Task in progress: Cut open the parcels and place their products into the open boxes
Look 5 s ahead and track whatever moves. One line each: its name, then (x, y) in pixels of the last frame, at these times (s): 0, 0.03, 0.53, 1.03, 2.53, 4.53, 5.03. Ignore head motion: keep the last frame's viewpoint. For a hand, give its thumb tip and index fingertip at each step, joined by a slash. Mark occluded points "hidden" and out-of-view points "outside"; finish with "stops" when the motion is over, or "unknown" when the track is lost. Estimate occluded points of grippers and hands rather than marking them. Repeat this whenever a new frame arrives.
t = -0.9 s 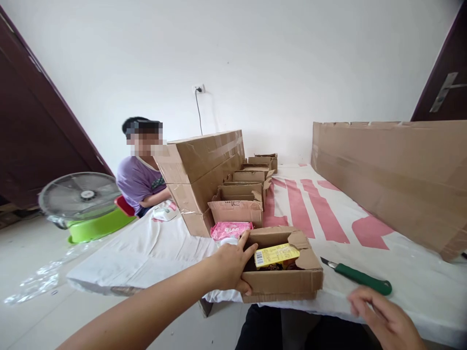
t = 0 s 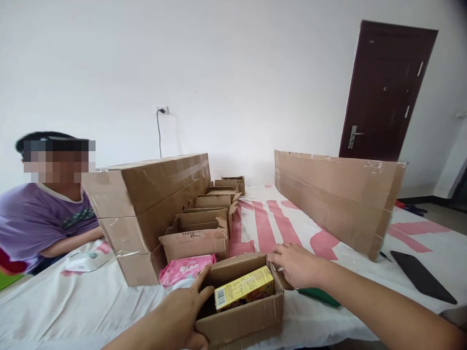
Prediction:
small open cardboard box: (239, 301) (239, 301) (237, 300) (237, 296) (238, 295) (209, 265) (210, 264)
yellow snack box: (244, 290) (244, 290) (244, 290) (235, 292) hidden (221, 306) (225, 305)
left hand: outside/(211, 297) outside/(212, 297) outside/(211, 302) outside/(210, 303) (141, 291)/(140, 290) (189, 304)/(189, 300) (191, 307)/(187, 296)
right hand: (283, 273)/(270, 266) (284, 274)/(269, 264) (272, 270)/(258, 262) (256, 306)/(252, 281) unknown

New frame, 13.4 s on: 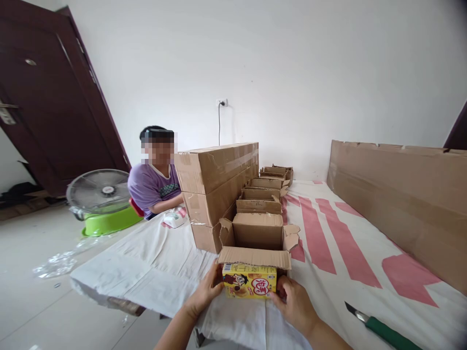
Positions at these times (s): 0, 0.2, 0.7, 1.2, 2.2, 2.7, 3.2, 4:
yellow snack box: (250, 281) (250, 280) (246, 279) (238, 271) (239, 265) stops
left hand: (228, 282)/(232, 266) (233, 291)/(232, 262) (233, 284)/(228, 265) (225, 272)/(222, 261) (229, 268)/(224, 266) (229, 269)/(224, 266) (228, 269)/(223, 267) (227, 270)/(224, 263)
right hand: (273, 293)/(276, 294) (275, 290)/(279, 289) (277, 293)/(279, 281) (272, 307)/(271, 291) (279, 297)/(274, 292) (278, 297)/(274, 293) stops

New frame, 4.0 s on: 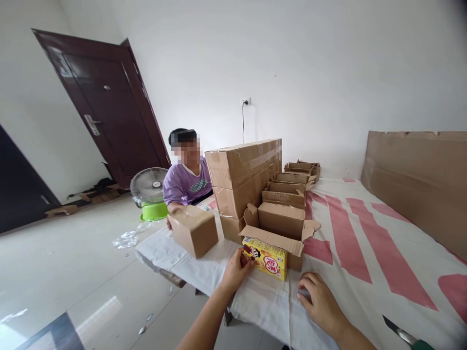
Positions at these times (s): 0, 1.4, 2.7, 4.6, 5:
green utility knife: (414, 342) (414, 342) (414, 342) hidden (386, 324)
taped cardboard parcel: (193, 230) (193, 230) hidden (328, 325) (333, 325)
left hand: (252, 261)/(249, 254) (166, 255)/(159, 247) unknown
right hand: (301, 294)/(298, 293) (301, 296)/(298, 294) (303, 338)/(299, 299) unknown

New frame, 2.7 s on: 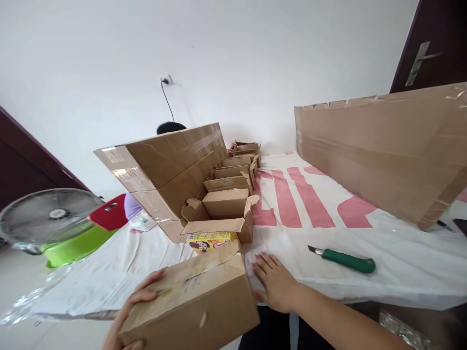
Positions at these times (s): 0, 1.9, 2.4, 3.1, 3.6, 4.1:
green utility knife: (343, 260) hidden (298, 253) (321, 258) stops
taped cardboard parcel: hidden (230, 283) (236, 281) (242, 284) (244, 281) (246, 282)

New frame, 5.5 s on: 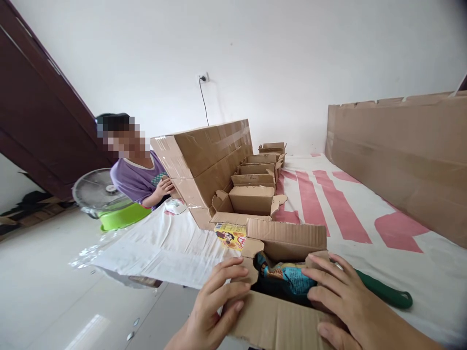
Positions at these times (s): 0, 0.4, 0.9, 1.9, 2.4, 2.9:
taped cardboard parcel: (282, 287) (281, 286) (285, 284) (287, 284) (289, 273) (292, 269)
blue snack bag: (285, 277) (285, 277) (285, 277) (285, 277) (285, 262) (291, 210)
left hand: (237, 302)/(251, 288) (270, 303)/(274, 296) (242, 307)/(233, 281) (251, 324)/(250, 276) (251, 309)/(251, 269) (277, 206)/(263, 187)
right hand: (319, 331)/(306, 305) (312, 319)/(305, 295) (335, 296)/(339, 270) (311, 285)/(308, 265) (312, 243)/(304, 249) (322, 185)/(318, 187)

